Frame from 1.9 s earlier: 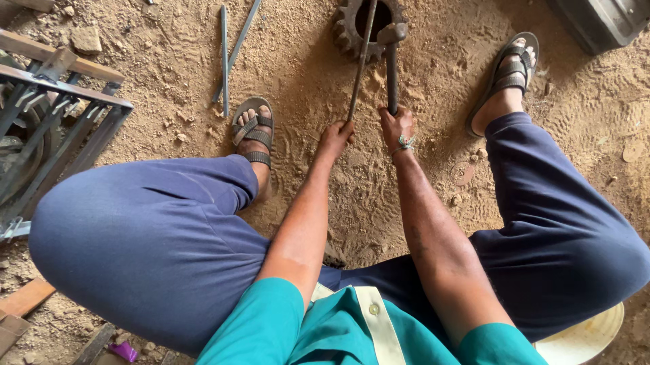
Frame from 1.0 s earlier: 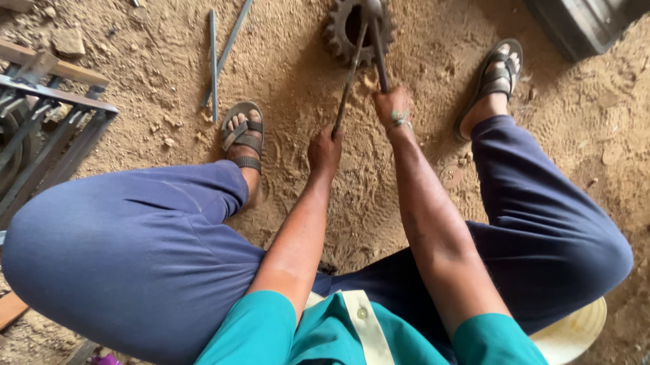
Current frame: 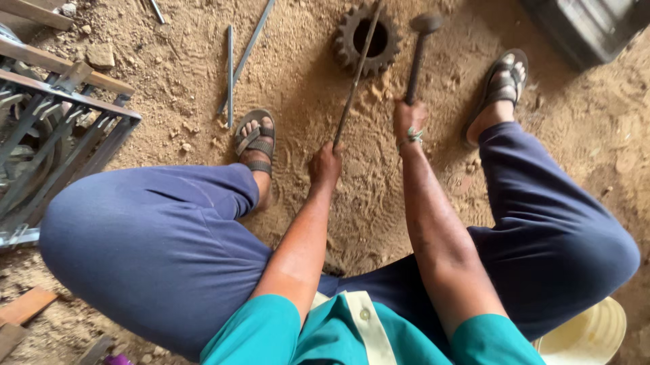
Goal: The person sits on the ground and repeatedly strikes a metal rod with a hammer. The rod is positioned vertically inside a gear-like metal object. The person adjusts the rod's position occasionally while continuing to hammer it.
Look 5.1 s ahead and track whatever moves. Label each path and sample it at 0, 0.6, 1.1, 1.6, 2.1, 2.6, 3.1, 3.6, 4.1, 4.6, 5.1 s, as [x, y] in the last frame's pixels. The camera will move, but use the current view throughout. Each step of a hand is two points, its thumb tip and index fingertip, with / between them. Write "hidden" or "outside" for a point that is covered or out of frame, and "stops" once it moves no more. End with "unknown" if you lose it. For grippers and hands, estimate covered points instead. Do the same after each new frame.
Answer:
hammer with dark handle: [418, 56] [387, 79] [383, 80] [384, 79] [386, 77] [446, 41] [419, 57] [431, 34] [422, 38] [392, 56] [384, 70]
left hand: [340, 143]/[339, 146] [340, 144]/[339, 141] [346, 143]/[346, 145] [347, 154]/[337, 151] [345, 143]/[344, 145] [344, 143]/[342, 150] [338, 144]/[337, 147] [335, 157]/[330, 153] [331, 156]/[330, 151] [328, 159]/[320, 142] [334, 155]/[332, 161]
right hand: [393, 98]/[394, 101] [375, 120]/[380, 123] [372, 123]/[376, 128] [371, 122]/[375, 128] [374, 118]/[376, 125] [410, 51]/[406, 75] [396, 97]/[396, 104] [406, 57]/[406, 83] [399, 78]/[401, 89] [390, 94]/[400, 94] [375, 114]/[379, 115]

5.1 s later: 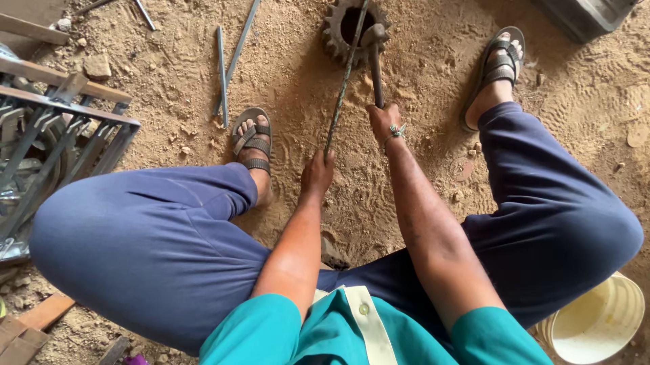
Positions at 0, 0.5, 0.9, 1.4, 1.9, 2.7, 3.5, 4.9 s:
hammer with dark handle: [375, 63] [408, 37] [391, 44] [406, 28] [407, 33] [415, 67] [376, 70] [375, 74]
long metal rod with green paint flecks: [347, 73] [347, 77] [352, 75] [351, 72] [350, 68] [333, 68] [371, 49] [366, 64]
left hand: [330, 152]/[329, 159] [330, 154]/[330, 163] [335, 149]/[331, 157] [329, 146]/[334, 161] [328, 143]/[332, 163] [325, 144]/[331, 159] [379, 92]/[386, 110] [380, 115]/[381, 126]
right hand: [369, 109]/[374, 109] [387, 61]/[387, 81] [377, 92]/[379, 94] [388, 64]/[392, 82] [387, 85]/[391, 88] [389, 106]/[391, 109] [366, 111]/[364, 118] [372, 115]/[371, 120]

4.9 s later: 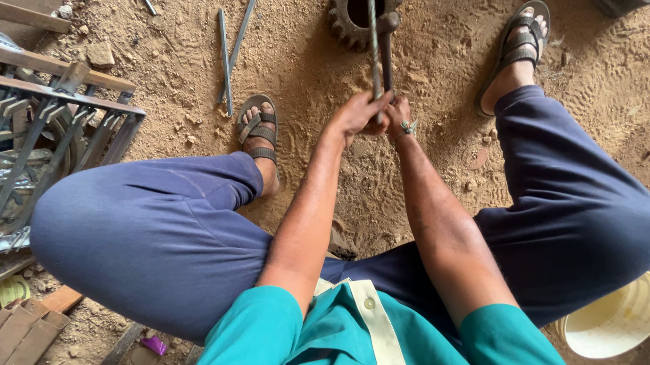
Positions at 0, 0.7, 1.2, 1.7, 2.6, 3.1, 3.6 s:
hammer with dark handle: [387, 53] [397, 40] [445, 10] [402, 11] [393, 47] stops
long metal rod with green paint flecks: [374, 41] [359, 45] [359, 50] [359, 42] [399, 22] [373, 57] [366, 66]
left hand: [389, 96]/[390, 108] [356, 109]/[356, 120] [349, 114]/[351, 127] [348, 114]/[351, 133] [405, 62]/[426, 77] [378, 124]/[384, 134] [365, 137]/[368, 146]
right hand: [382, 96]/[382, 102] [386, 85]/[390, 96] [411, 25]/[411, 48] [386, 58]/[388, 69] [388, 84]/[386, 91] [384, 96]/[391, 101] [384, 92]/[388, 100]

